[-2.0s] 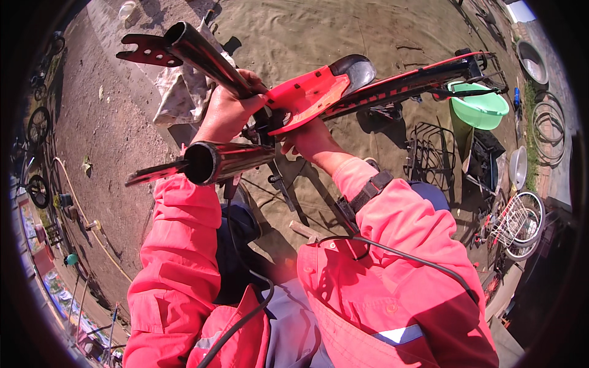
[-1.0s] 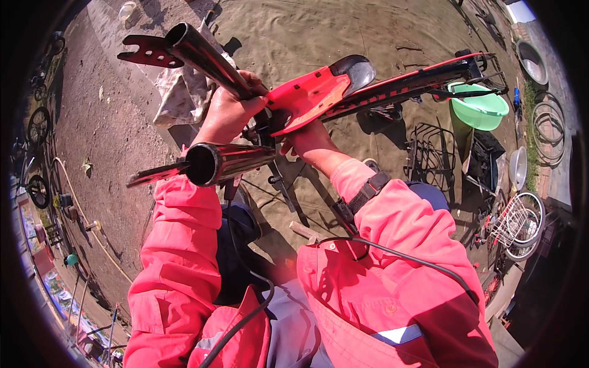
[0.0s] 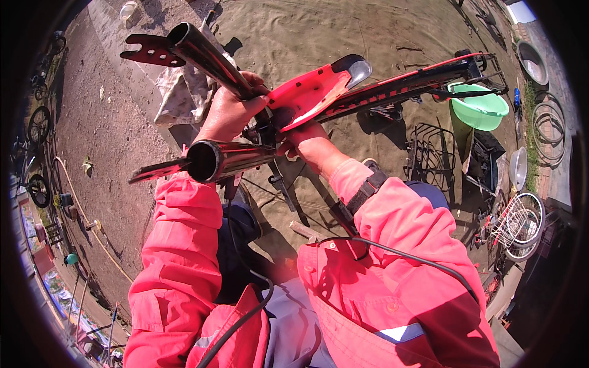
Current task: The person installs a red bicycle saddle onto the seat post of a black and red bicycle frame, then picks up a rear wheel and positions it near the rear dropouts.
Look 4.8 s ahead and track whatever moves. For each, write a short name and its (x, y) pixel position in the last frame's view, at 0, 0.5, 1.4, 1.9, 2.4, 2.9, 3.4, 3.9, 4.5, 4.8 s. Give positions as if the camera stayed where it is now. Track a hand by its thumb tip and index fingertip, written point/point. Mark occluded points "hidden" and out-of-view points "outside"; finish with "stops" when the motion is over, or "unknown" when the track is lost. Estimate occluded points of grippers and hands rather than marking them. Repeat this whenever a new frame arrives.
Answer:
red and black plastic mudguard: (315, 91) (299, 94) (300, 94) (300, 93) (303, 90) (306, 89) (310, 87) (302, 94) stops
metal caliper brake with red cable: hidden hidden (239, 119) (241, 121) (252, 136) (257, 128) (254, 132) (244, 126) (238, 117) (238, 117)
left hand: (266, 98)/(261, 84) (264, 100)/(260, 79) (242, 133)/(253, 145) (249, 134)/(255, 146) (250, 126)/(256, 125) (264, 131)/(259, 117) (257, 132)/(256, 125) (255, 139)/(257, 130) (236, 137)/(248, 134) (238, 145)/(251, 129)

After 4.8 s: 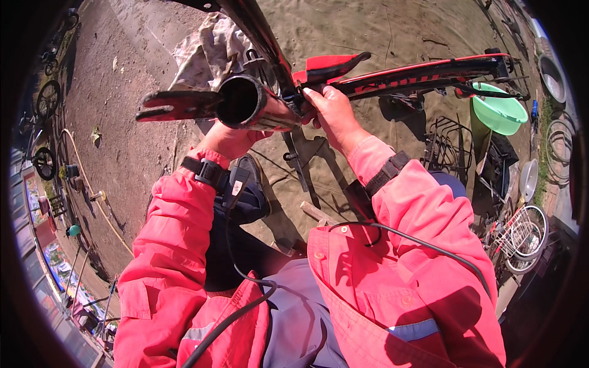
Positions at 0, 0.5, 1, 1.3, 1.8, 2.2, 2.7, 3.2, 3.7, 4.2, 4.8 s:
metal caliper brake with red cable: (260, 85) (266, 103) (262, 87) (259, 87) (263, 106) (267, 115) (262, 109) (266, 116) (266, 116) (268, 119) (270, 124)
left hand: (259, 113)/(273, 99) (269, 121)/(274, 99) (265, 113)/(281, 103) (261, 110)/(277, 101) (277, 112)/(276, 99) (280, 112)/(277, 98) (274, 108)/(274, 99) (271, 110)/(268, 96) (278, 117)/(277, 99) (278, 113)/(282, 110) (277, 109)/(283, 105)

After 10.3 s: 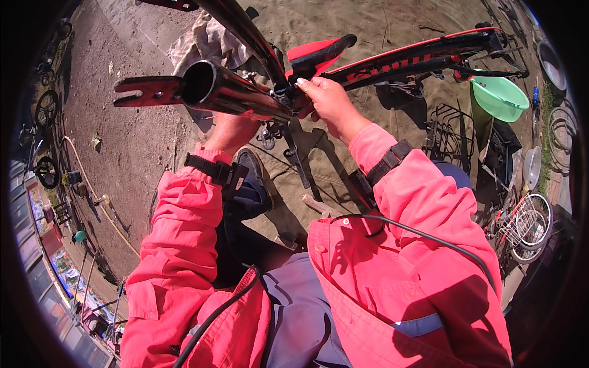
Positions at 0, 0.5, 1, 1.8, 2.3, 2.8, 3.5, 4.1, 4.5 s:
metal caliper brake with red cable: (263, 115) (263, 116) (263, 115) (264, 117) (264, 116) (259, 112) (255, 104) (253, 94) (249, 91)

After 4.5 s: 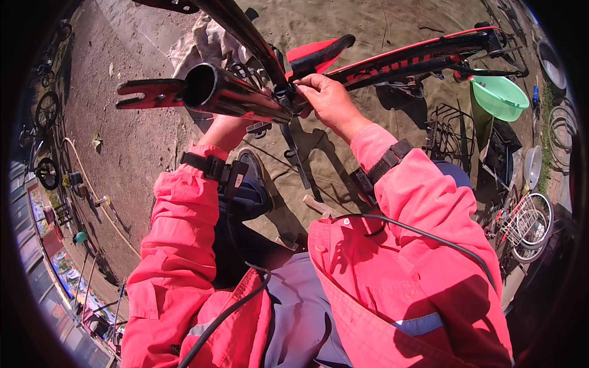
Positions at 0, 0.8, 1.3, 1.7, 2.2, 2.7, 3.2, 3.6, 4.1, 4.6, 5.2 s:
metal caliper brake with red cable: (249, 92) (255, 107) (261, 98) (261, 99) (262, 96) (262, 96) (269, 109) stops
left hand: (265, 101)/(271, 102) (260, 99)/(267, 90) (259, 96)/(264, 92) (267, 100)/(268, 91) (271, 110)/(259, 80) (270, 107)/(261, 81) (244, 94)/(237, 72) (179, 113)/(173, 94) (259, 205)/(257, 187) (295, 203)/(292, 190) (297, 198)/(292, 186)
right hand: (298, 87)/(292, 85) (296, 84)/(292, 87) (296, 84)/(295, 91) (296, 85)/(293, 88) (297, 86)/(292, 83) (298, 86)/(292, 84) (321, 72)/(314, 69) (478, 64)/(466, 49) (484, 176)/(478, 161) (460, 175)/(459, 160) (459, 173)/(458, 159)

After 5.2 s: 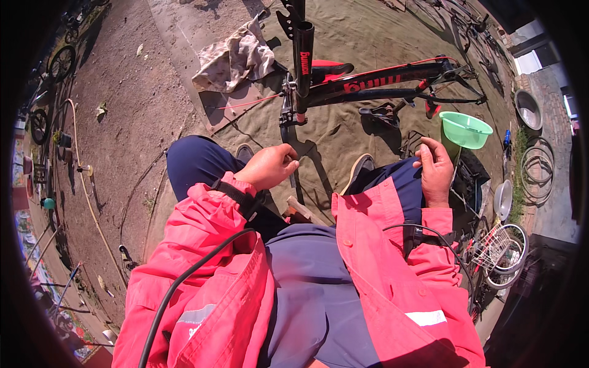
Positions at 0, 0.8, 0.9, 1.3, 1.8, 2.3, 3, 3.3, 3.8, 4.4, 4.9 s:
left hand: (296, 163)/(292, 157) (296, 111)/(290, 106) (295, 116)/(287, 109) (289, 123)/(279, 111) (282, 135)/(275, 122) (305, 163)/(298, 166) (297, 165)/(300, 156) (300, 169)/(302, 159) (301, 170)/(304, 162) stops

